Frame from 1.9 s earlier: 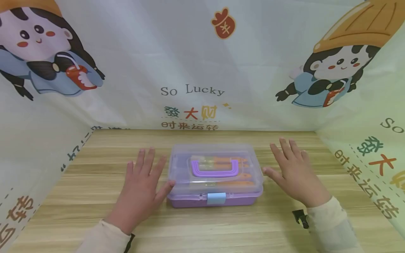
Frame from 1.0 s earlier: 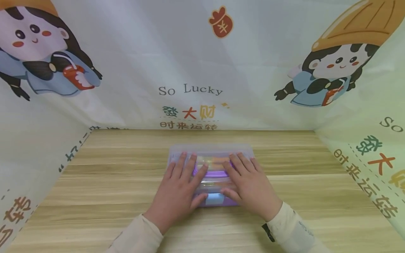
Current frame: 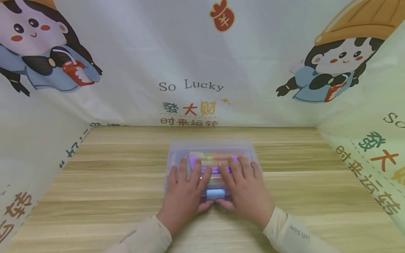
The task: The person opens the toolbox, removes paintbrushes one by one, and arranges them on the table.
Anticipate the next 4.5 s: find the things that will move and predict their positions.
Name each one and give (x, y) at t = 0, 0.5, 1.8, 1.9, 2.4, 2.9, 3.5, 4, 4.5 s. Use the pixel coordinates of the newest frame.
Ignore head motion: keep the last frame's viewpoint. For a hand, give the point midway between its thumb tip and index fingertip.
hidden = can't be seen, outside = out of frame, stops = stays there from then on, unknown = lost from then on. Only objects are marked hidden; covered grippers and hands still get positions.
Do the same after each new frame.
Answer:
right hand: (213, 178) (212, 182) (214, 182) (214, 182) (214, 183) (214, 183) (214, 183) (215, 188) (219, 184)

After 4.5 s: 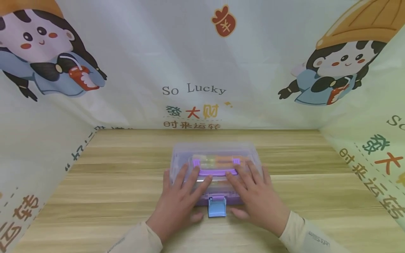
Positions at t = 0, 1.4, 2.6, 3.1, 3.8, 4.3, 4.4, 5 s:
left hand: (203, 190) (204, 165) (202, 168) (207, 170) stops
right hand: (222, 187) (223, 158) (225, 141) (224, 134) (223, 125) (221, 118) stops

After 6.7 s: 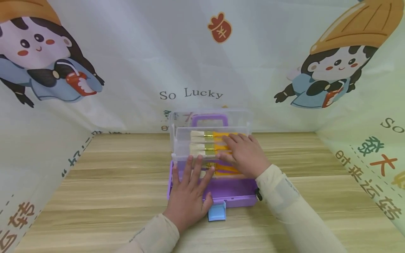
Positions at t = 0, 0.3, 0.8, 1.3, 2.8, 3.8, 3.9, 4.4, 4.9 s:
narrow orange-handled paintbrush: (221, 167) (221, 167) (221, 167) (221, 167) (221, 167) (220, 157) stops
right hand: (214, 145) (212, 141) (211, 136) (211, 134) (207, 144) (207, 155) stops

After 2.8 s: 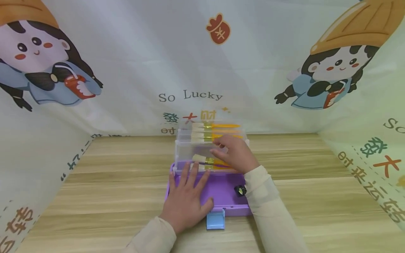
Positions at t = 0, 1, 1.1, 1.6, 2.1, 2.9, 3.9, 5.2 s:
narrow orange-handled paintbrush: (216, 161) (217, 161) (217, 161) (218, 160) (218, 160) (217, 156) (218, 149) (282, 149)
right hand: (207, 146) (207, 158) (206, 157) (207, 158) (207, 158) (206, 154) (208, 148) (265, 148)

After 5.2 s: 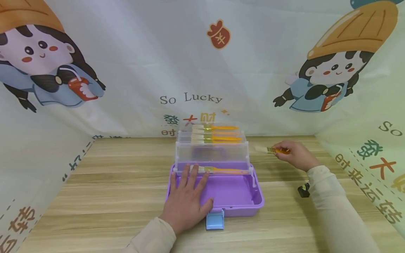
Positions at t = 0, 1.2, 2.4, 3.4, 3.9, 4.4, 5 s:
narrow orange-handled paintbrush: (280, 150) (278, 164) (277, 161) stops
right hand: (264, 150) (263, 162) (223, 158) (205, 162) stops

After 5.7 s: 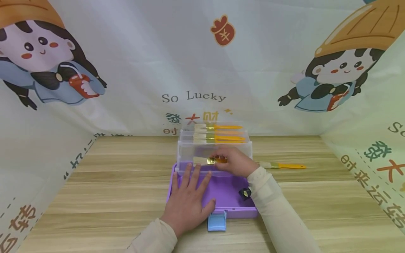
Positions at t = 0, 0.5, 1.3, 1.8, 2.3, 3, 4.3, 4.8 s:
wide orange-handled paintbrush: (221, 161) (221, 160) (222, 157) (231, 150) (258, 150) (289, 162) (287, 175) (297, 177)
right hand: (207, 160) (208, 159) (208, 156) (217, 150) (242, 149) (270, 160) (269, 170) (252, 146)

